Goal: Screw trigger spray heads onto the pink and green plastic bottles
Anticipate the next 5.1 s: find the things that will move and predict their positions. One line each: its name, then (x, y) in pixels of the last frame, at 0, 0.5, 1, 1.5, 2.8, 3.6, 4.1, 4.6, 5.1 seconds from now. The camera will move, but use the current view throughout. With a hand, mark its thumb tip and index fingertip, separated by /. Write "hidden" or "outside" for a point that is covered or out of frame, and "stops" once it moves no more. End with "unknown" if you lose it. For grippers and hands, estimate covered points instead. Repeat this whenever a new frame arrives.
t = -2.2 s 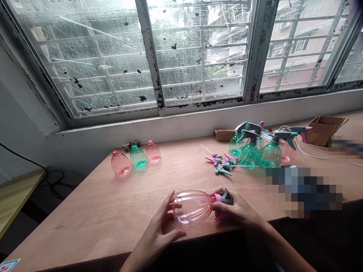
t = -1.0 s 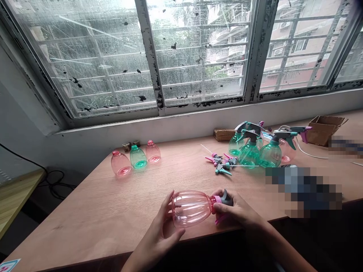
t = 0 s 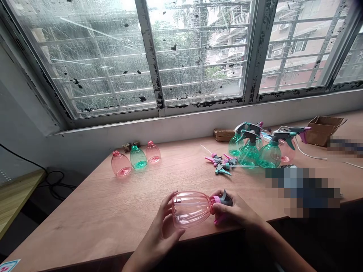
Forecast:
left hand: (182, 228)/(172, 192) (182, 230)/(171, 191) (182, 226)/(171, 192) (182, 226)/(172, 192) (183, 226)/(174, 193) (184, 227)/(175, 192) (182, 228)/(170, 190) (177, 217)/(175, 192) (177, 219)/(171, 192)

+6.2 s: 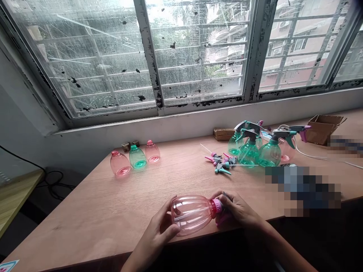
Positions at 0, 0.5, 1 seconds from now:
pink translucent plastic bottle: (192, 215) (188, 231) (181, 242)
pink and grey trigger spray head: (224, 207) (227, 232) (221, 225)
left hand: (177, 222)/(176, 197) (170, 253)/(178, 199) (163, 239)/(171, 214)
right hand: (218, 196)/(210, 203) (221, 228)/(215, 224) (213, 211)/(212, 229)

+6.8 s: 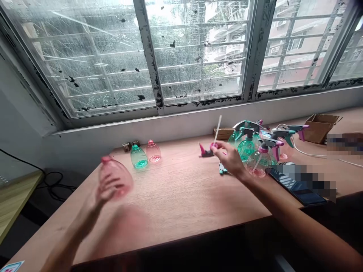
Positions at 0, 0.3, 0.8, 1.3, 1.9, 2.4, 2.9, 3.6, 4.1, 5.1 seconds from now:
pink translucent plastic bottle: (116, 178) (158, 222) (163, 196) (149, 203) (166, 204) (174, 207) (183, 215) (189, 213) (191, 200) (193, 205)
pink and grey trigger spray head: (210, 150) (204, 186) (213, 189) (217, 201) (208, 195) (224, 177) (223, 179) (225, 176) (223, 187) (224, 203)
left hand: (122, 182)/(113, 173) (159, 231)/(144, 199) (144, 198)/(154, 190) (128, 203)/(145, 193) (149, 199)/(156, 192) (166, 207)/(159, 190) (178, 224)/(171, 198) (186, 221)/(172, 200) (181, 201)/(176, 186) (187, 213)/(178, 188)
right hand: (213, 149)/(210, 148) (206, 190)/(197, 181) (215, 194)/(210, 186) (216, 193)/(210, 192) (213, 205)/(204, 197) (226, 180)/(226, 182) (224, 181)/(222, 179) (225, 181)/(221, 178) (220, 192)/(218, 186) (214, 205)/(213, 200)

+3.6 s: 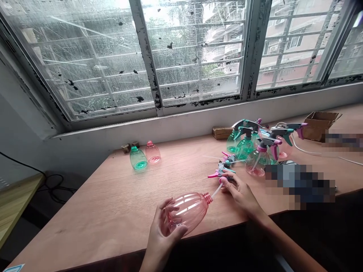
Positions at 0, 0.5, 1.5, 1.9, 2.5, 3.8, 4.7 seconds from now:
pink translucent plastic bottle: (187, 213) (189, 199) (192, 204) (192, 204) (193, 206) stops
pink and grey trigger spray head: (223, 175) (222, 186) (223, 202) (223, 203) (225, 201) (223, 205) (222, 205)
left hand: (184, 221)/(171, 200) (179, 201)/(174, 186) (185, 213)/(176, 189) (188, 225)/(175, 188) (190, 227)/(179, 189) (190, 230)/(173, 188) (188, 219)/(171, 187)
right hand: (223, 180)/(220, 177) (218, 191)/(216, 186) (212, 204)/(212, 199) (211, 202)/(214, 203) (214, 203)/(215, 198) (212, 211)/(213, 207) (212, 210)/(212, 206)

